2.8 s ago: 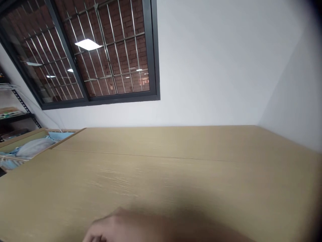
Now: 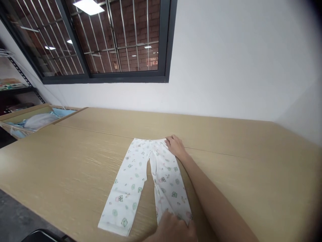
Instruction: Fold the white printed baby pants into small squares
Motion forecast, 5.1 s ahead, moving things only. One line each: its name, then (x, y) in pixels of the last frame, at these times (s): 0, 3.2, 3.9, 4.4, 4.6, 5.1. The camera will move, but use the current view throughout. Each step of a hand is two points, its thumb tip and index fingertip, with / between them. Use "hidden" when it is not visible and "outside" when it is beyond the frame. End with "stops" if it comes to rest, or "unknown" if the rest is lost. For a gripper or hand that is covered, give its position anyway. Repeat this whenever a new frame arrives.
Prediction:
white printed baby pants: (148, 178) (150, 184) (151, 182) (152, 180) (153, 176) (154, 172)
right hand: (166, 140)/(166, 140) (143, 155)/(140, 145) unknown

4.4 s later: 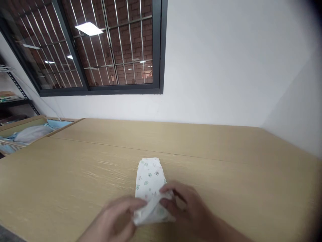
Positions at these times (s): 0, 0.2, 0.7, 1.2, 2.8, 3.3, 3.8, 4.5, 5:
white printed baby pants: (151, 190) (152, 186) (153, 183) (152, 181) (152, 172) (151, 166) (151, 165) (150, 167) (152, 165)
left hand: (135, 206)/(144, 196) (143, 170)/(144, 171) (146, 169)/(145, 164) (156, 226)/(155, 206) (141, 177)/(139, 180) (141, 164)/(140, 158) (155, 178)/(157, 162) (152, 181)/(147, 162) (142, 171)/(147, 162)
right hand: (163, 200)/(162, 194) (160, 166)/(160, 164) (156, 159)/(154, 157) (141, 234)/(125, 206) (163, 179)/(163, 185) (160, 160)/(161, 162) (144, 172)/(141, 159) (151, 176)/(151, 160) (159, 173)/(154, 160)

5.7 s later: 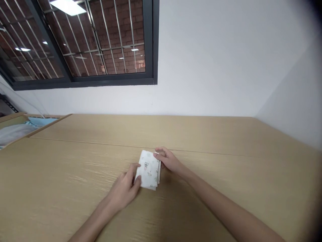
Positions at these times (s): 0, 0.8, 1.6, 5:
white printed baby pants: (149, 169) (146, 167) (146, 169) outside
left hand: (139, 175)/(141, 167) (152, 202)/(158, 196) (146, 183)/(151, 182) unknown
right hand: (154, 154)/(154, 151) (141, 187)/(131, 184) (152, 162)/(148, 151) (164, 166)/(155, 161)

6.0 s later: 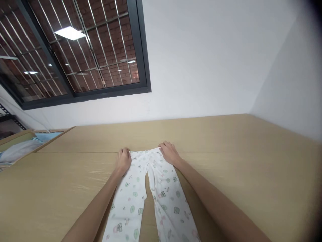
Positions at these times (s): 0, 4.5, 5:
white printed baby pants: (148, 188) (139, 196) (141, 199)
left hand: (130, 152)/(130, 150) outside outside
right hand: (162, 148)/(159, 148) outside/(136, 225) outside

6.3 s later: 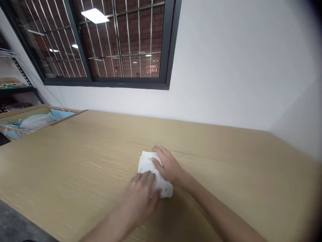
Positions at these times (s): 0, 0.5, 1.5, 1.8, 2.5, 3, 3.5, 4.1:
white printed baby pants: (154, 174) (153, 174) (154, 176) (154, 172) (151, 161) (152, 159) (150, 161) (153, 159)
right hand: (154, 159)/(150, 151) (140, 217)/(127, 196) (158, 173)/(153, 167) (164, 198)/(159, 184) (159, 154)/(159, 150) (148, 162)/(145, 150) (155, 161)/(154, 149) (162, 161)/(155, 154)

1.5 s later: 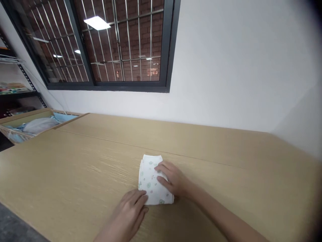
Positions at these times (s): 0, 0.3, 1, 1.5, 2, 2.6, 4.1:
white printed baby pants: (155, 180) (154, 176) (152, 164) (153, 163) (151, 164) (153, 163) (156, 169)
left hand: (142, 206)/(149, 199) (143, 188)/(147, 189) (143, 162)/(141, 153) (157, 174)/(160, 159) (152, 173)/(140, 154) (145, 170)/(149, 159) (163, 203)/(164, 190)
right hand: (159, 177)/(154, 170) (166, 203)/(160, 188) (160, 157)/(160, 153) (149, 166)/(146, 153) (156, 165)/(155, 152) (163, 165)/(156, 157) (153, 176)/(145, 168)

